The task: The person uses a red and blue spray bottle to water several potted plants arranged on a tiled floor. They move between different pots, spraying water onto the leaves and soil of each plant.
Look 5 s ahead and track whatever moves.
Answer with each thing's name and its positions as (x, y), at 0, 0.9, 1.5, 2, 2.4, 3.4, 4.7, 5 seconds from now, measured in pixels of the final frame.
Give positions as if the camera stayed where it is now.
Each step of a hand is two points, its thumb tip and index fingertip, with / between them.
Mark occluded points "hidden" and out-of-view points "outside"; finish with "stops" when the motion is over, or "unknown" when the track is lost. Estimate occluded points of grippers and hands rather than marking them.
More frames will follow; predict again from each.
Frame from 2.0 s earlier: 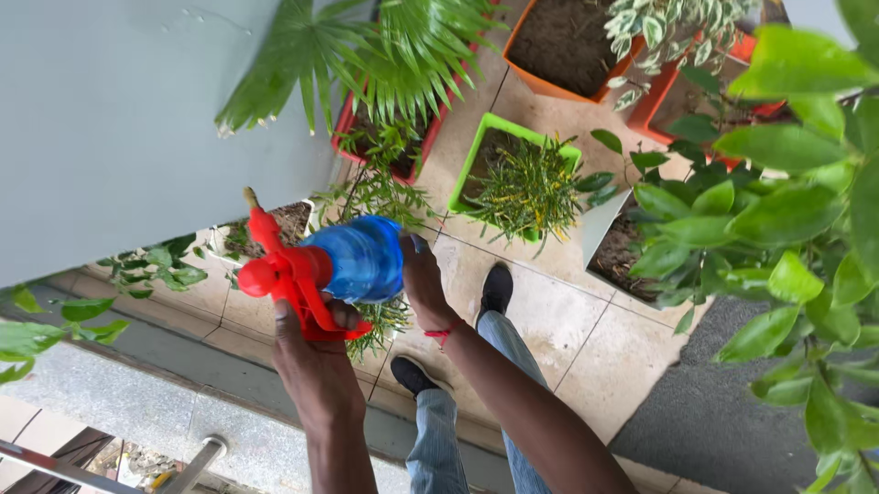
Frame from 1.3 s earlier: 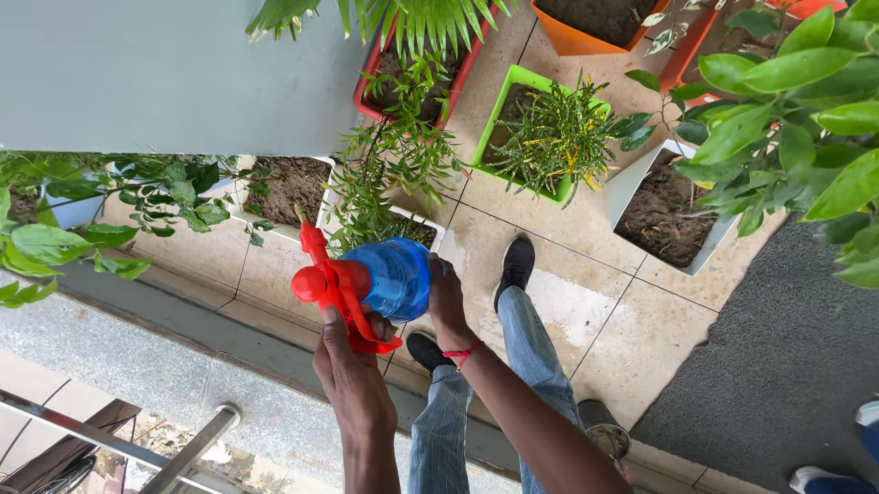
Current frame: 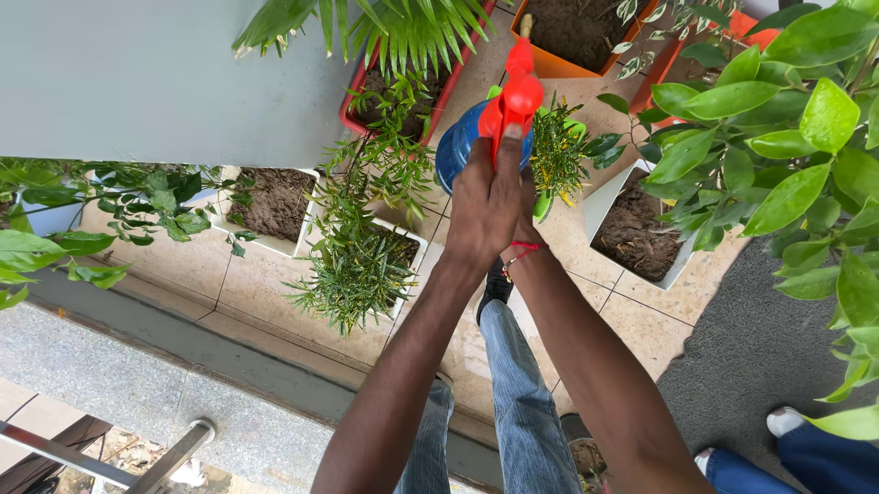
red and blue spray bottle: (492, 132) (551, 64) (555, 176) (541, 240) (541, 273) (528, 292) (536, 273) (512, 261)
left hand: (512, 131)/(504, 161) (588, 53)/(551, 94) (594, 200)/(549, 211) (570, 289)/(535, 288) (569, 331)/(543, 324) (554, 345)/(541, 344) (567, 312)/(555, 318) (536, 292)/(526, 294)
right hand: (514, 156)/(497, 158) (563, 117)/(542, 105) (565, 197)/(538, 185) (570, 246)/(524, 229) (573, 271)/(533, 254) (564, 273)/(522, 265) (567, 258)/(530, 254) (544, 257)/(512, 259)

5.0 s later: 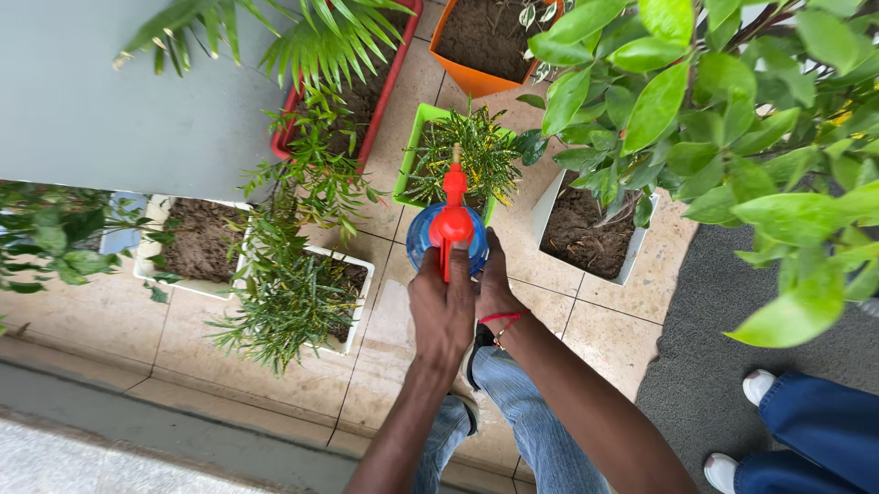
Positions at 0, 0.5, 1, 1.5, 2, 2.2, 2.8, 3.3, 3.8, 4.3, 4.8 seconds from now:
red and blue spray bottle: (449, 231) (441, 210) (442, 238) (416, 255) (392, 237) (379, 235) (313, 281) (344, 253) (373, 234) (343, 258) (314, 270)
left hand: (459, 245)/(458, 256) (436, 227)/(449, 247) (429, 254)/(438, 267) (402, 291)/(413, 297) (391, 273)/(404, 275) (376, 275)/(388, 277) (292, 311)/(312, 302) (329, 289)/(346, 280) (366, 265)/(383, 267) (330, 285)/(350, 278) (301, 301)/(318, 295)
right hand: (493, 230)/(461, 237) (473, 217)/(454, 226) (470, 244)/(449, 245) (448, 247)/(441, 260) (434, 220)/(426, 236) (421, 219)/(419, 234) (351, 258)/(337, 272) (388, 230)/(379, 245) (417, 224)/(410, 235) (383, 239)/(373, 247) (359, 251)/(351, 262)

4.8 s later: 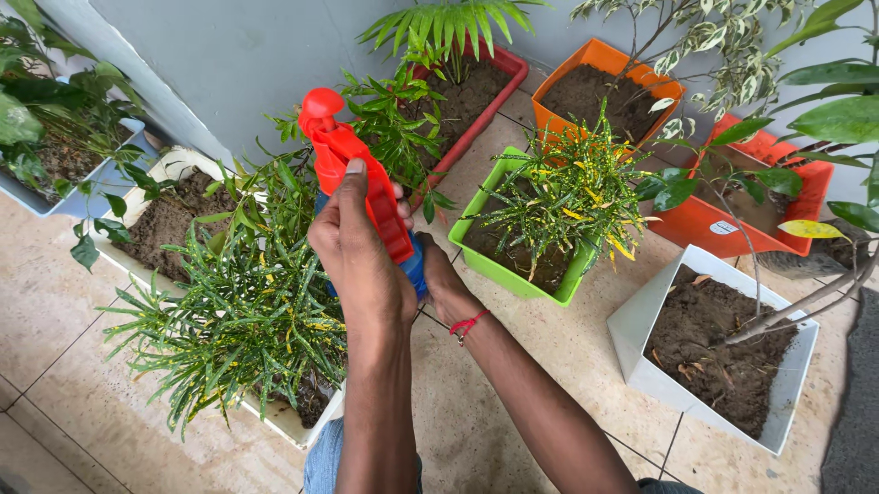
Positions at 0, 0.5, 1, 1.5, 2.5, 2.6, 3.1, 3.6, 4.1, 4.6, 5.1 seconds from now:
red and blue spray bottle: (364, 195) (431, 180) (474, 203) (362, 215) (478, 213) (460, 207) (375, 187) (438, 198) (547, 213) (560, 213) (508, 282)
left hand: (351, 169)/(384, 184) (435, 164)/(462, 184) (503, 175)/(510, 227) (417, 169)/(413, 173) (465, 160)/(492, 194) (442, 156)/(471, 190) (358, 143)/(391, 196) (417, 150)/(446, 209) (551, 167)/(558, 214) (568, 155)/(574, 209) (510, 252)/(514, 291)
right hand: (418, 236)/(396, 249) (478, 232)/(451, 234) (497, 256)/(478, 249) (426, 216)/(409, 225) (538, 192)/(520, 194) (512, 190)/(492, 199) (422, 172)/(404, 204) (412, 273)/(431, 166) (513, 271)/(530, 180) (523, 266)/(540, 180) (480, 326)/(500, 262)

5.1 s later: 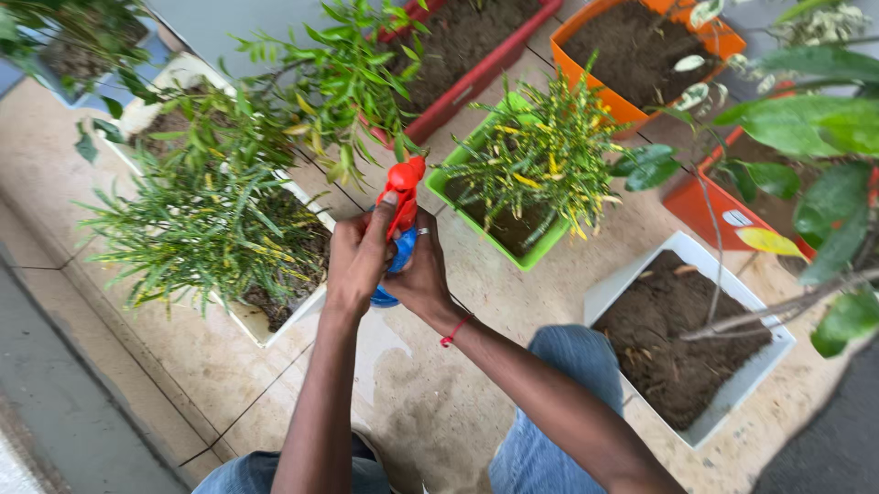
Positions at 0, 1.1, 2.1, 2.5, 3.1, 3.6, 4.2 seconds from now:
red and blue spray bottle: (398, 231) (455, 259) (466, 250) (481, 255) (455, 241) (467, 250) (459, 247)
left hand: (387, 199)/(397, 240) (452, 228)/(451, 262) (466, 220)/(467, 251) (490, 230)/(483, 251) (454, 221)/(451, 250) (475, 232)/(462, 252) (467, 228)/(456, 251)
right hand: (372, 267)/(403, 210) (424, 276)/(468, 236) (435, 263)/(478, 228) (450, 263)/(499, 235) (429, 258)/(462, 225) (460, 245)/(467, 237) (455, 242)/(458, 236)

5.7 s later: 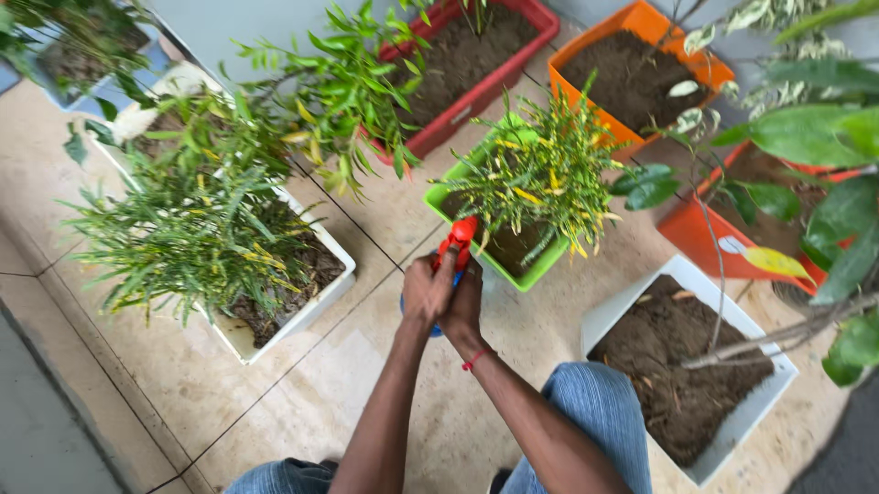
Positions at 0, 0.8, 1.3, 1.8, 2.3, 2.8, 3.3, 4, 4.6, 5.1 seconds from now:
red and blue spray bottle: (448, 263) (454, 268) (455, 280) (443, 270) (327, 329) (252, 375) (300, 345) (298, 359) (300, 362) (348, 332)
left hand: (454, 249)/(447, 267) (474, 258)/(467, 273) (475, 262)/(464, 278) (448, 256)/(442, 268) (307, 320)/(329, 344) (224, 378)/(258, 390) (267, 333)/(302, 353) (263, 348)/(300, 363) (264, 348)/(300, 364) (315, 308)/(346, 331)
right hand: (465, 259)/(449, 255) (477, 259)/(457, 258) (435, 286)/(461, 269) (423, 278)/(449, 256) (321, 349)/(332, 312) (270, 391)/(259, 348) (310, 355)/(305, 317) (309, 366)/(301, 335) (309, 370)/(302, 342) (361, 342)/(352, 307)

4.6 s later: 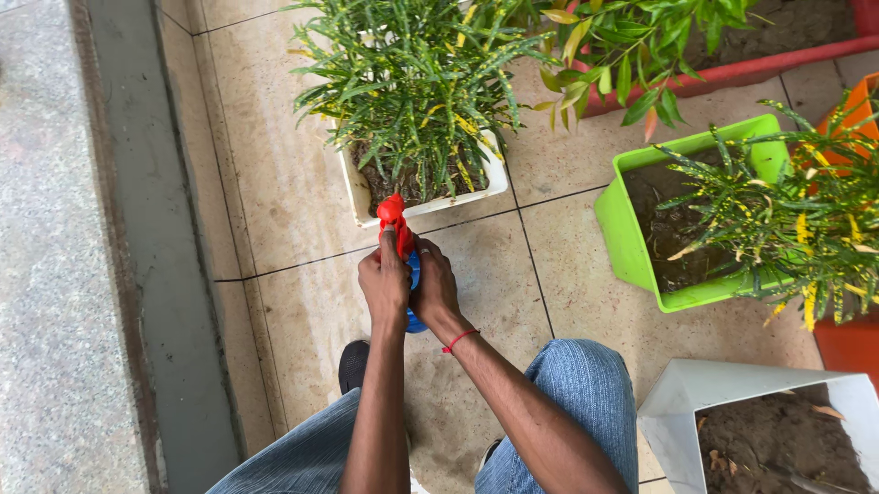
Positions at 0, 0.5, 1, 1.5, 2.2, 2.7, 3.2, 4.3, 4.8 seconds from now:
red and blue spray bottle: (405, 259) (466, 257) (503, 264) (472, 265) (502, 259) (576, 260) (638, 276) (633, 237) (632, 177)
left hand: (386, 228)/(407, 262) (459, 217)/(468, 256) (501, 227)/(504, 261) (467, 228)/(478, 262) (507, 221)/(502, 259) (591, 231)/(577, 257) (650, 278)/(602, 296) (571, 213)/(550, 223) (594, 226)/(611, 140)
right hand: (406, 271)/(412, 240) (469, 272)/(479, 234) (502, 280)/(514, 253) (475, 277)/(484, 257) (501, 268)/(511, 255) (564, 279)/(568, 277) (647, 288)/(610, 278) (637, 211)/(611, 221) (694, 134)/(642, 168)

